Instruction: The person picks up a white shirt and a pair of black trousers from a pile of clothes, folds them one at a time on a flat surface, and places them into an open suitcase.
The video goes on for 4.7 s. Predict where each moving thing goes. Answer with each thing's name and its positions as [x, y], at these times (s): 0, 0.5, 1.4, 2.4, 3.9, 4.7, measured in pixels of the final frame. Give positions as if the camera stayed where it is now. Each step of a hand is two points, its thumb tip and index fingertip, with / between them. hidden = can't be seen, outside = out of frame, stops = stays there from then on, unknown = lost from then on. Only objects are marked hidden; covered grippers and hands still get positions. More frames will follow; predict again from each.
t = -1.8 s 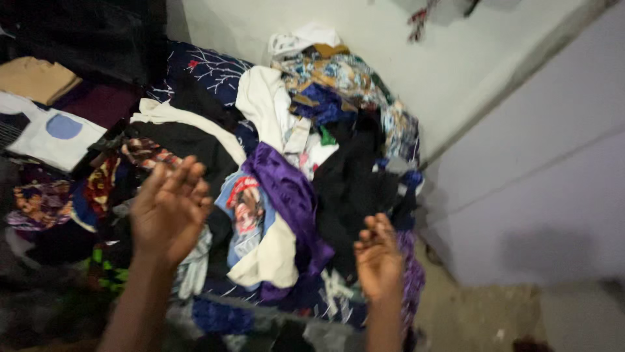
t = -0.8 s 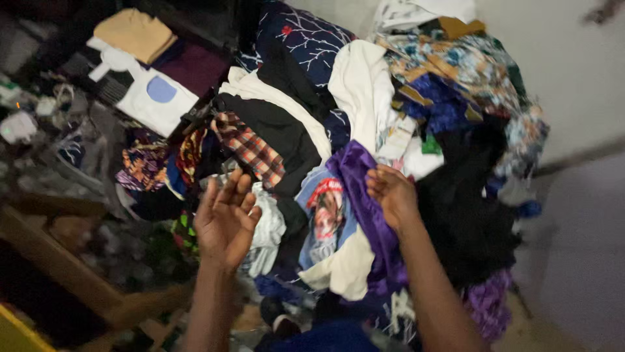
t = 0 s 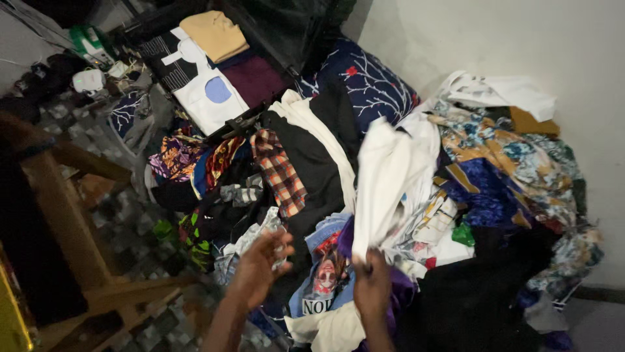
white T-shirt: [381, 186] [246, 317] outside outside outside outside
left hand: [266, 233]/[284, 234] [248, 270]/[283, 270] outside outside outside outside
right hand: [354, 257]/[365, 251] outside outside outside outside outside

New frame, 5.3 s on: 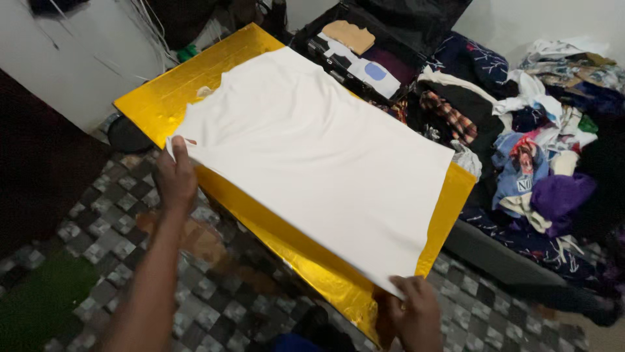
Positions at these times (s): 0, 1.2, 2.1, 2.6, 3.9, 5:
white T-shirt: [317, 161] [217, 173] [314, 148] [317, 151] [300, 150] [295, 152]
left hand: [177, 142]/[191, 147] [130, 35]/[130, 42] [290, 96]/[285, 75] [340, 87]/[334, 68] [208, 142]/[211, 114] [165, 128]/[181, 139]
right hand: [397, 299]/[396, 281] [488, 177]/[486, 176] [406, 164]/[431, 163] [412, 158]/[437, 157] [340, 286]/[372, 277] [368, 306]/[375, 299]

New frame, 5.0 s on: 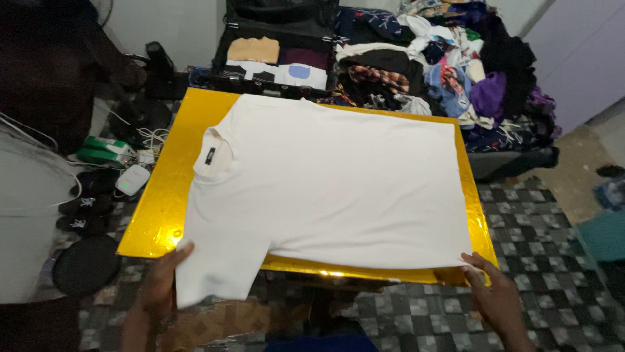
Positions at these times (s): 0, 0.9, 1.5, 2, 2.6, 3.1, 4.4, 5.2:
white T-shirt: [327, 186] [338, 164] [321, 168] [229, 266] [328, 185] [322, 162] [327, 194] [326, 199]
left hand: [190, 246]/[207, 244] [210, 152]/[221, 151] [119, 211]/[145, 206] [92, 136]/[126, 141] [216, 69]/[230, 75] [276, 112]/[256, 94] [241, 218]/[224, 193] [208, 274]/[181, 276]
right hand: [467, 268]/[465, 259] [459, 212]/[460, 212] [494, 237]/[490, 230] [501, 261]/[493, 252] [453, 149]/[458, 135] [421, 122]/[430, 115] [435, 261]/[450, 245] [463, 303]/[471, 282]

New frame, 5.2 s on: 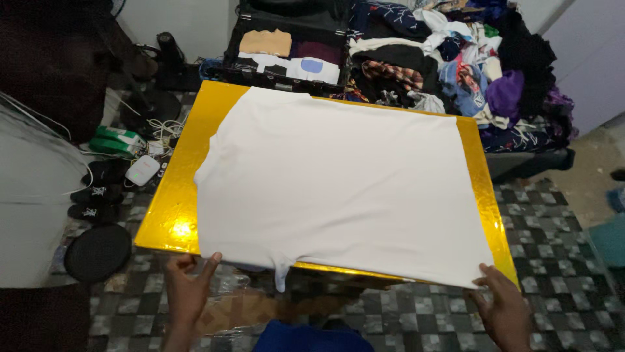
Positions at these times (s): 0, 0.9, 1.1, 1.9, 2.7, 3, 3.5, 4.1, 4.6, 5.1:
white T-shirt: [337, 186] [346, 192] [346, 174] [338, 162] [341, 166] [337, 166] [344, 171] [336, 171] [335, 159] [334, 164]
left hand: [217, 256]/[190, 258] [214, 236]/[193, 229] [207, 204]/[196, 192] [224, 171]/[229, 169] [251, 158]/[248, 162] [248, 160]/[229, 154] [277, 197]/[246, 172] [254, 186]/[248, 179] [252, 183]/[246, 178] [256, 189]/[247, 179]
right hand: [473, 295]/[482, 274] [500, 273]/[500, 263] [504, 241]/[506, 233] [474, 206]/[486, 197] [483, 207]/[489, 206] [481, 210]/[487, 202] [407, 208]/[435, 195] [318, 195]/[324, 172] [333, 146]/[336, 144] [292, 142]/[292, 133]

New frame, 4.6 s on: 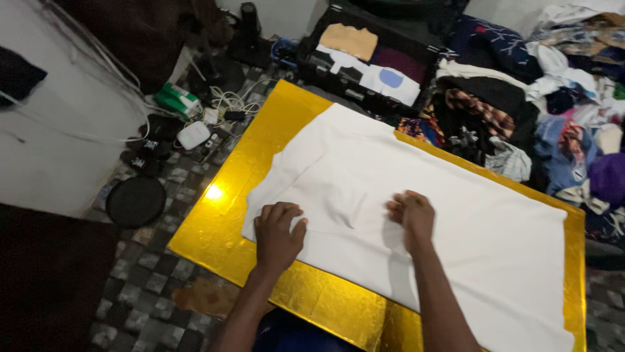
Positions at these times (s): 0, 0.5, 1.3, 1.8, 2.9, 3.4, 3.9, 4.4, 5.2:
white T-shirt: [405, 225] [401, 226] [413, 232] [410, 231] [414, 229] [412, 234] [393, 256] [385, 262] [389, 286]
left hand: [305, 223]/[300, 215] [306, 228]/[299, 213] [312, 177]/[314, 174] [308, 203]/[315, 195] [275, 237]/[258, 228] [297, 226]/[275, 209] [288, 244]/[259, 216] [320, 149]/[300, 135] [301, 200]/[308, 187]
right hand: [400, 195]/[402, 192] [357, 183]/[359, 172] [367, 196]/[364, 173] [373, 195]/[368, 188] [363, 256]/[365, 227] [441, 269]/[449, 254] [494, 319]/[523, 309] [526, 252]/[535, 227] [546, 315]/[548, 302]

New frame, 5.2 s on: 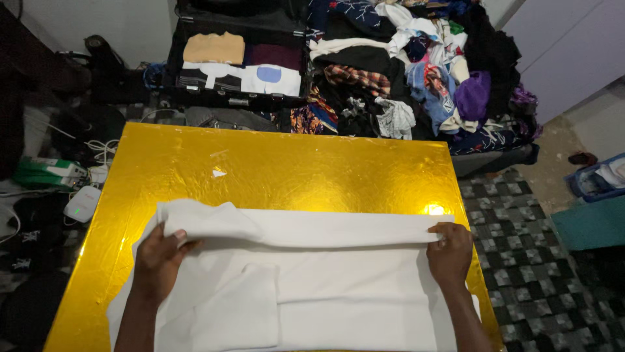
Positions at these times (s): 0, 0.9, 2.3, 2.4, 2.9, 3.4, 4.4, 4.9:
white T-shirt: [298, 279] [304, 281] [299, 276] [297, 274] [298, 264] [304, 274] [286, 284] [291, 290]
left hand: [177, 234]/[184, 217] [183, 248]/[147, 242] [164, 248]/[137, 237] [166, 247]/[140, 235] [170, 239]/[164, 227] [212, 228]/[208, 209] [198, 215]/[208, 207] [184, 213]/[192, 205]
right hand: [435, 241]/[432, 230] [438, 258]/[438, 244] [346, 231]/[351, 213] [282, 245]/[283, 223] [218, 224]/[216, 213] [257, 230]/[257, 221] [265, 254]/[276, 230] [272, 246]/[275, 238]

